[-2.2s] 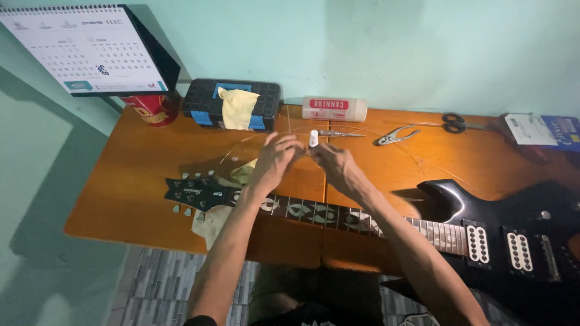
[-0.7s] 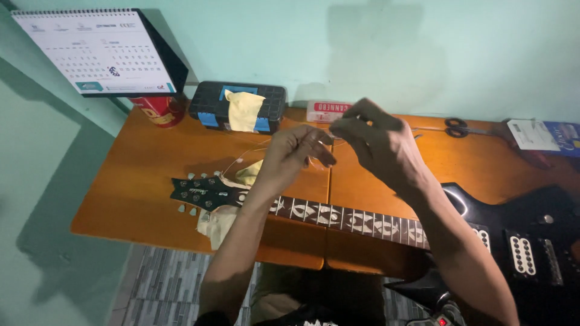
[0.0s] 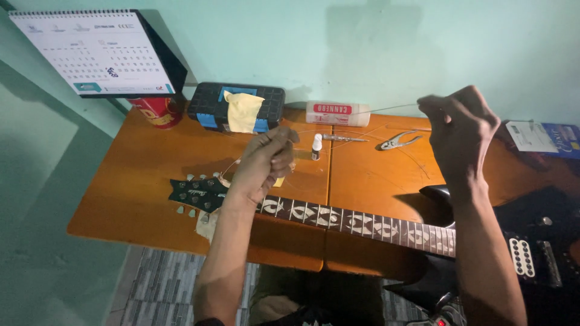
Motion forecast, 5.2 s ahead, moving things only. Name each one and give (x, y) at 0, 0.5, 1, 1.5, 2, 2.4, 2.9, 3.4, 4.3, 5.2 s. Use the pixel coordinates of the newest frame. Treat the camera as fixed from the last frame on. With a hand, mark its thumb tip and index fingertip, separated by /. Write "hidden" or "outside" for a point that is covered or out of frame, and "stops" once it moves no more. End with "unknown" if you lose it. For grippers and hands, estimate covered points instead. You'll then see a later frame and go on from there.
thin metal guitar string: (349, 115) (328, 149) (370, 186) (371, 189) (369, 193) (348, 173) (361, 157) (348, 147) (347, 166) (353, 148)
left hand: (283, 134)/(299, 138) (328, 137)/(338, 156) (327, 148)/(338, 161) (325, 155)/(325, 177) (319, 145)/(319, 154) (328, 163)/(345, 178) (319, 156)/(335, 160) (316, 151)/(327, 166) (333, 162)/(340, 171) (325, 149)/(336, 161)
right hand: (428, 97)/(423, 101) (328, 156)/(325, 165) (349, 154)/(341, 151) (353, 155)/(352, 167) (354, 170)/(346, 164) (360, 182)/(362, 188) (355, 160)/(361, 117) (357, 149)/(344, 139) (358, 155)/(345, 159) (354, 163)/(360, 135)

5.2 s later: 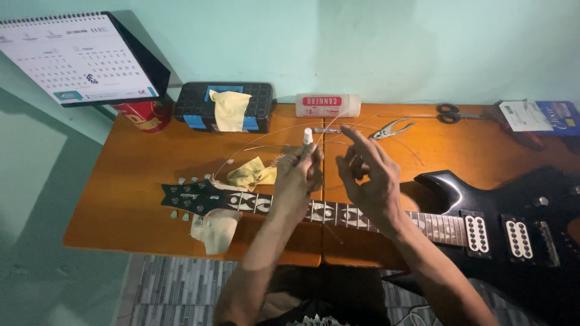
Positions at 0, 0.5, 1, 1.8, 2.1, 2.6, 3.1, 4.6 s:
thin metal guitar string: (339, 142) (326, 150) (333, 143) (315, 138) (322, 132) (330, 170) (321, 135) (316, 159)
left hand: (312, 145)/(323, 157) (308, 152)/(318, 169) (303, 142)/(313, 159) (286, 147)/(301, 162) (288, 144)/(299, 162) (322, 151)/(330, 162) (302, 136)/(313, 152) (284, 142)/(289, 147)
right hand: (342, 158)/(345, 128) (336, 147)/(325, 146) (382, 105)/(333, 136) (325, 151)/(326, 155) (340, 134)/(341, 155) (325, 130)/(324, 156) (316, 140)/(332, 112) (358, 162)/(362, 134)

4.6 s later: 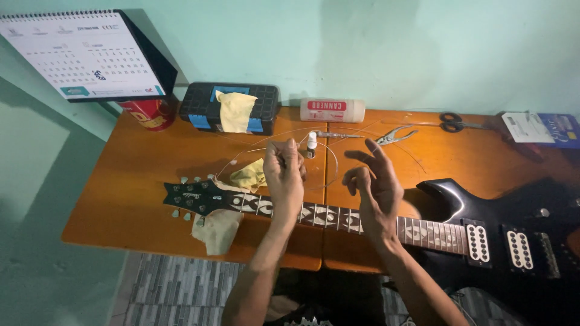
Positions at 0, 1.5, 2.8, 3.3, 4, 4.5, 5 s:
thin metal guitar string: (322, 163) (335, 181) (341, 177) (345, 173) (356, 172) (333, 188) (333, 188)
thin metal guitar string: hidden hidden hidden hidden hidden (338, 136) (308, 129)
left hand: (290, 145)/(295, 150) (329, 165)/(330, 167) (329, 170)/(337, 157) (327, 164)/(325, 139) (298, 160)/(298, 145) (260, 172)/(264, 161) (274, 133)/(277, 117)
right hand: (364, 167)/(370, 139) (348, 173)/(341, 162) (368, 174)/(353, 148) (370, 166)/(367, 143) (371, 169)/(373, 164) (342, 148)/(339, 142) (355, 106)/(351, 107)

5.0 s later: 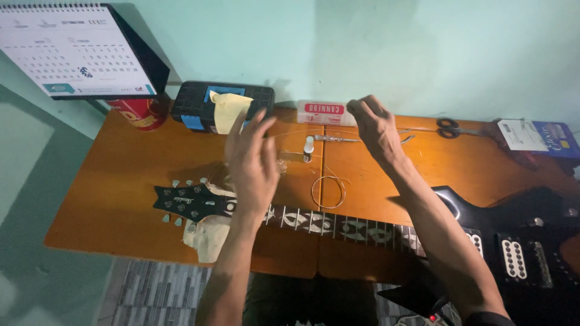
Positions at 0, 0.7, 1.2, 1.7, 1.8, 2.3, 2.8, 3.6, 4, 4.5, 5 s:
thin metal guitar string: (304, 130) (205, 162) (339, 149) (323, 191) (321, 201) (342, 144) (356, 120) (358, 132) (342, 127) (334, 142) (325, 134)
left hand: (269, 136)/(272, 119) (177, 105)/(187, 109) (318, 138)/(332, 145) (326, 176)/(328, 192) (327, 168)/(332, 184) (329, 142)/(341, 157) (324, 135)/(333, 145) (302, 122)/(315, 127) (302, 131)/(310, 132) (323, 152)/(330, 160) (309, 141)/(313, 153)
right hand: (352, 109)/(348, 109) (489, 88)/(485, 87) (350, 153)/(352, 152) (353, 144)/(355, 141) (344, 162)/(336, 148) (353, 139)/(353, 140) (396, 108)/(397, 108) (399, 125)/(390, 130) (387, 137)/(384, 113) (345, 144)/(333, 125) (441, 105)/(424, 94)

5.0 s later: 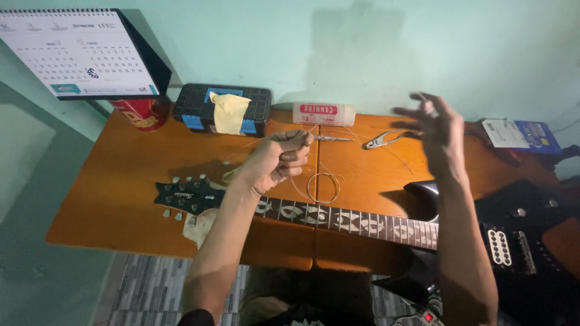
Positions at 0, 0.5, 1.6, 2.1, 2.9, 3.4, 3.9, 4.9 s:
thin metal guitar string: (322, 127) (326, 126) (352, 117) (350, 120) (334, 139) (353, 186) (356, 185) (354, 181)
left hand: (306, 134)/(311, 145) (319, 148)/(320, 155) (310, 142)/(316, 152) (271, 123)/(283, 124) (326, 139)/(334, 152) (321, 140)/(330, 153) (321, 145)/(327, 162) (319, 154)/(326, 166)
right hand: (427, 100)/(412, 91) (338, 138)/(335, 96) (396, 107)/(395, 108) (446, 112)/(444, 113) (338, 142)/(337, 140) (340, 141)/(338, 138) (340, 149)/(340, 147) (341, 150)/(335, 151)

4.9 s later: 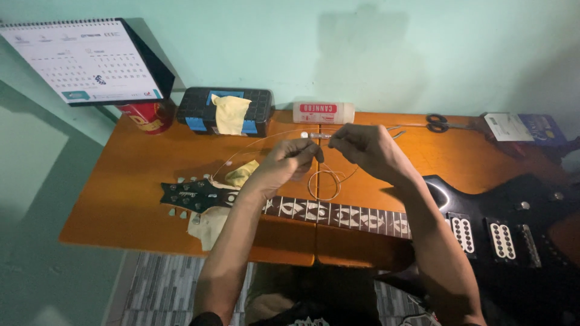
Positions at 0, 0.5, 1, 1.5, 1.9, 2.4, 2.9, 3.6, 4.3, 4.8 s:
thin metal guitar string: (350, 175) (326, 136) (320, 130) (340, 153) (324, 130) (320, 125) (322, 123) (323, 126) (321, 128) (325, 131)
left hand: (315, 149)/(322, 161) (302, 130)/(310, 141) (301, 131)/(307, 150) (301, 133)/(311, 146) (299, 137)/(305, 143) (287, 123)/(293, 125) (299, 130)/(313, 136) (287, 133)/(297, 138) (286, 130)/(302, 142) (288, 132)/(303, 138)
right hand: (337, 145)/(332, 146) (335, 139)/(346, 110) (314, 159)/(314, 133) (334, 125)/(323, 122) (366, 107)/(341, 101) (299, 199)/(307, 214) (333, 140)/(339, 105) (368, 119)/(332, 116) (324, 146)/(331, 150) (398, 130)/(346, 133)

